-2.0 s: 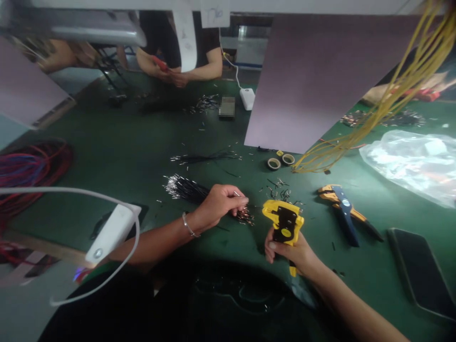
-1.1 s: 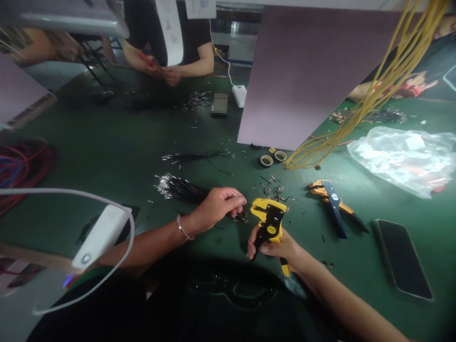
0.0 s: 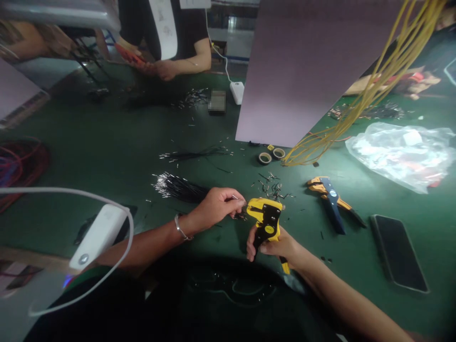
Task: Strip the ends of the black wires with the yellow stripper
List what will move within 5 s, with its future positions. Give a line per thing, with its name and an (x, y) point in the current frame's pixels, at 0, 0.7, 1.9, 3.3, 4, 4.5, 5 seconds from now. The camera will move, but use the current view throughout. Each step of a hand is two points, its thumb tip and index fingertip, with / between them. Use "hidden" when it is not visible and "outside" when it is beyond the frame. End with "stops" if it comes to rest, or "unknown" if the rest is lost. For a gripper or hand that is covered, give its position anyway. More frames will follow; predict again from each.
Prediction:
yellow wire stripper: (267, 220) (287, 209) (290, 209) (271, 213) (285, 207) (274, 218) (273, 217)
single black wire: (239, 200) (243, 210) (246, 215) (244, 209) (239, 202) (237, 198) (236, 198)
left hand: (244, 203)/(245, 207) (248, 211)/(250, 217) (252, 217)/(253, 223) (246, 210)/(249, 216) (244, 205)/(246, 209) (243, 202)/(243, 205) (242, 200)/(242, 204)
right hand: (260, 252)/(250, 243) (269, 231)/(266, 224) (270, 228)/(268, 225) (255, 238)/(250, 224) (264, 231)/(261, 221) (265, 252)/(254, 245) (264, 250)/(255, 241)

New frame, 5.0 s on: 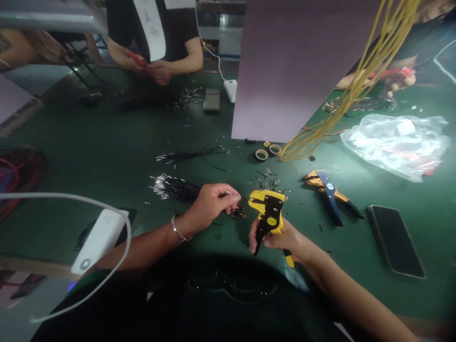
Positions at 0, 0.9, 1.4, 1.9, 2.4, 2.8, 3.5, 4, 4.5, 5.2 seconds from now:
yellow wire stripper: (271, 213) (269, 216) (272, 207) (266, 209) (266, 210) (267, 212) (269, 213) (269, 212) (260, 211) (260, 206)
single black wire: (234, 196) (236, 198) (239, 205) (242, 210) (245, 210) (246, 212) (246, 213) (247, 213) (246, 208) (244, 202)
left hand: (240, 198)/(240, 201) (242, 201)/(242, 203) (244, 205)/(245, 210) (245, 210)/(248, 217) (250, 212)/(251, 220) (251, 214)/(252, 222) (251, 214)/(253, 220) (252, 215)/(253, 221) (249, 212)/(252, 216) (250, 204)/(249, 210)
right hand: (263, 245)/(254, 237) (263, 250)/(252, 243) (267, 242)/(254, 226) (258, 238)/(249, 223) (257, 235)/(250, 228) (249, 230)/(250, 229) (248, 228)/(252, 231) (248, 225)/(255, 232) (256, 221)/(265, 229) (262, 217)/(268, 222)

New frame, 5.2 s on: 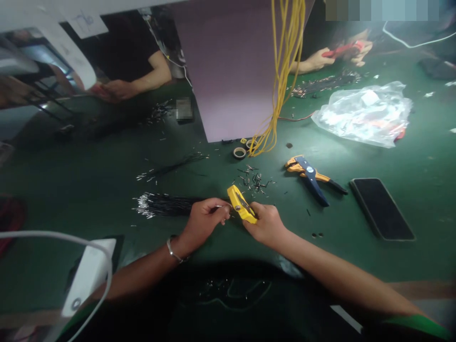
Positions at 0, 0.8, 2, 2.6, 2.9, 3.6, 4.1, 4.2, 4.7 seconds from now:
yellow wire stripper: (242, 206) hidden (247, 217) stops
single black wire: (223, 206) (211, 196) (215, 204) stops
left hand: (228, 207)/(229, 213) (210, 195)/(213, 197) (220, 205)/(223, 211) stops

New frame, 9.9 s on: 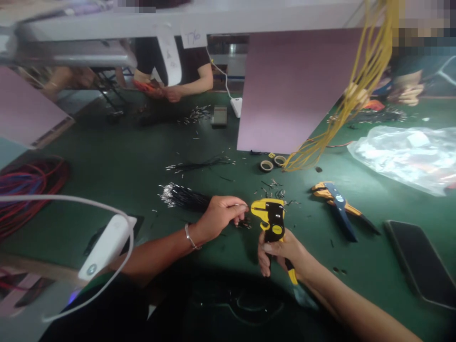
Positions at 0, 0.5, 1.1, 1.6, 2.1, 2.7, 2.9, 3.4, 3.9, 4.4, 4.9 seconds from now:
yellow wire stripper: (273, 219) (271, 218) (272, 219) (296, 210) (275, 224) (279, 230) (282, 220) (273, 228) stops
single black wire: (242, 206) (239, 206) (241, 206) (240, 203) (232, 197) (235, 200) (237, 204) (243, 211) stops
left hand: (244, 208)/(246, 213) (245, 208)/(247, 214) (245, 208)/(246, 213) (240, 203)/(242, 208) (237, 197)/(237, 206) (238, 202)/(241, 205) (241, 207)/(244, 209) (247, 214)/(250, 219) stops
right hand: (261, 247)/(261, 246) (262, 247)/(264, 249) (261, 245)/(263, 246) (277, 233)/(276, 233) (265, 244)/(263, 238) (268, 250)/(261, 241) (273, 251)/(262, 241) (267, 263)/(257, 258) (266, 262)/(262, 257) (263, 260)/(264, 260) (262, 258)/(263, 258)

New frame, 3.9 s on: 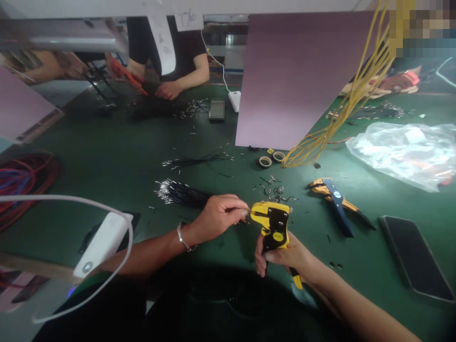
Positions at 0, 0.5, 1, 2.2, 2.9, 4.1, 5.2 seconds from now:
yellow wire stripper: (275, 225) (275, 226) (273, 226) (271, 221) (279, 217) (304, 212) (300, 216)
single black wire: (243, 209) (242, 209) (240, 208) (240, 206) (239, 201) (249, 217) (260, 233)
left hand: (246, 211)/(251, 217) (246, 212)/(250, 217) (244, 212)/(249, 215) (244, 209)/(247, 214) (242, 204)/(244, 207) (252, 218)/(257, 223) (263, 233)/(263, 240)
right hand: (267, 259)/(262, 255) (264, 258)/(265, 257) (262, 256)/(263, 255) (258, 248)/(263, 248) (267, 247)/(263, 240) (275, 234)/(278, 219) (271, 236)/(272, 228)

